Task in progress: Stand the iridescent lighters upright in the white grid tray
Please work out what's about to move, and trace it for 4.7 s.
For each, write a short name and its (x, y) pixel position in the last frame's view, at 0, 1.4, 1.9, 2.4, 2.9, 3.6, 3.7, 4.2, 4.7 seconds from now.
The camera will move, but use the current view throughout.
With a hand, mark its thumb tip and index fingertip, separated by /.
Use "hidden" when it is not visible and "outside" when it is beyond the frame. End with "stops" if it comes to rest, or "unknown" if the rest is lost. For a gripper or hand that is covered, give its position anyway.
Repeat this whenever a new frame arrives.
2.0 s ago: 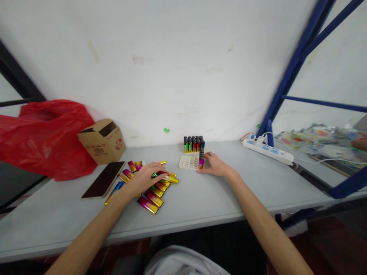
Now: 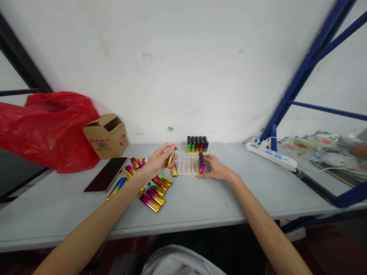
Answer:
gold iridescent lighter: (171, 158) (175, 161) (177, 162) (191, 161) stops
red-gold lighter: (174, 170) (174, 170) (174, 170) (174, 170) (174, 170) (174, 170) (174, 168) (172, 152) (182, 156)
left hand: (176, 149)/(177, 150) (183, 161)/(178, 167) (182, 152)/(182, 160) (195, 158)/(193, 160) (193, 163)/(194, 161) (174, 165)/(175, 158) (171, 172)/(173, 161) (175, 164)/(174, 146) (187, 156)/(185, 150)

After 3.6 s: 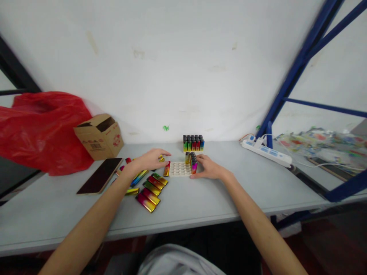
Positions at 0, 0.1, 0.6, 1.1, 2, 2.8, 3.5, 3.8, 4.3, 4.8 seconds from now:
red-gold lighter: (167, 169) (168, 168) (165, 151) (175, 156) (171, 159) (172, 158) (185, 158) (187, 159) stops
left hand: (170, 164)/(171, 158) (167, 172)/(169, 160) (170, 163)/(170, 146) (181, 156)/(181, 149) (175, 155)/(172, 163) (174, 151)/(176, 161) (187, 161)/(189, 158) (188, 161)/(191, 160) (189, 162)/(187, 163) (157, 158)/(155, 161)

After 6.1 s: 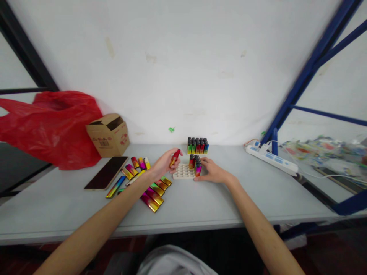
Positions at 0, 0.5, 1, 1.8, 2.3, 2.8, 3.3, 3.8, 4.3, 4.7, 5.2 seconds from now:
red-gold lighter: (175, 158) (176, 159) (185, 161) (191, 164) stops
green-gold lighter: (162, 166) (162, 166) (162, 166) (162, 166) (163, 164) (164, 163) (173, 158) (176, 161) stops
left hand: (179, 150)/(182, 156) (178, 155)/(176, 162) (187, 157)/(187, 161) (193, 165)/(196, 163) (181, 161)/(180, 160) (162, 167)/(161, 165) (176, 154)/(173, 154) (179, 152)/(181, 154) (177, 151)/(181, 160) (177, 151)/(180, 160) (176, 154)/(178, 161)

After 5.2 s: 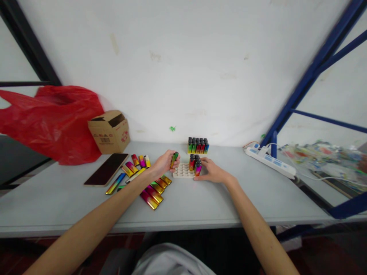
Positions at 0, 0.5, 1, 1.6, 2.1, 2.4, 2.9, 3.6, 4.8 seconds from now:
green-gold lighter: (174, 160) (173, 158) (174, 159) (190, 162) (192, 165) stops
silver-gold lighter: (135, 176) (135, 176) (135, 176) (135, 176) (135, 176) (135, 176) (147, 165) (159, 154) (176, 161)
left hand: (177, 153)/(178, 160) (176, 152)/(177, 159) (177, 153)/(178, 160) (191, 165)/(193, 161) (196, 169)/(197, 164) (195, 169)/(194, 162) (162, 156)/(159, 154) (161, 158)/(164, 150) (179, 155)/(179, 163)

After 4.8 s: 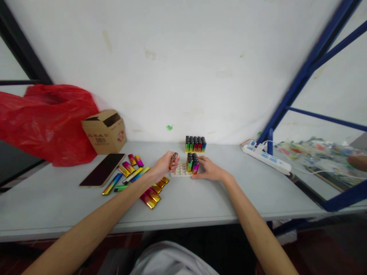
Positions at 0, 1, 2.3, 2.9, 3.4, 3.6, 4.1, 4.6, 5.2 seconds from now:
white grid tray: (183, 170) (183, 170) (183, 170) (189, 167) (191, 167) (193, 166) (193, 165) (192, 165) (187, 169)
silver-gold lighter: (173, 160) (190, 167) (189, 167) (192, 165) (194, 165) (197, 164) (197, 164) (197, 164) (194, 167)
purple-gold lighter: hidden hidden hidden (140, 158) (140, 158) (140, 158) (144, 155) (148, 143) (176, 153)
purple-gold lighter: (148, 200) (148, 200) (154, 200) (164, 187) stops
purple-gold lighter: (153, 195) (153, 195) (160, 194) (169, 182) stops
green-gold lighter: hidden hidden (156, 187) (165, 175) stops
red-gold lighter: hidden hidden (159, 182) (166, 170) (164, 168) stops
green-gold lighter: (162, 177) (162, 177) (162, 177) (169, 164) stops
green-gold lighter: (122, 189) (122, 189) hidden hidden (146, 177) (145, 177) (141, 176) stops
left hand: (176, 154)/(176, 162) (192, 167)/(193, 164) (147, 196)/(153, 177) (163, 183)/(164, 167) (141, 181)/(142, 165) (145, 178)/(146, 163) (141, 154)/(142, 153) (151, 149)/(149, 147) (185, 152)/(178, 161)
right hand: (192, 180)/(191, 163) (192, 179)/(190, 162) (191, 179)/(191, 163) (193, 177)/(194, 162) (197, 176)/(197, 162) (198, 176)/(199, 161) (198, 175)/(199, 161) (199, 176)/(200, 161) (196, 179)/(195, 162)

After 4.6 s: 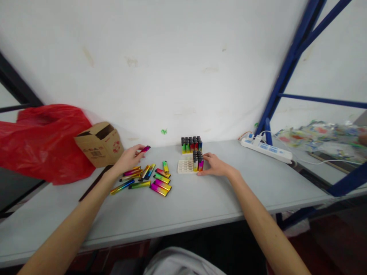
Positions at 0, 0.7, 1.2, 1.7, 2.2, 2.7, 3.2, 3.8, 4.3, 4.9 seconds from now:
purple-gold lighter: (144, 150) (172, 156) (172, 157) (173, 159) (178, 159) (184, 160) stops
blue-gold lighter: (150, 172) (150, 172) (150, 172) (150, 172) (150, 172) (150, 172) (150, 172) (150, 169) (150, 166) (156, 158)
left hand: (147, 156)/(147, 153) (180, 154)/(175, 164) unknown
right hand: (199, 176)/(199, 161) (196, 179)/(194, 162) stops

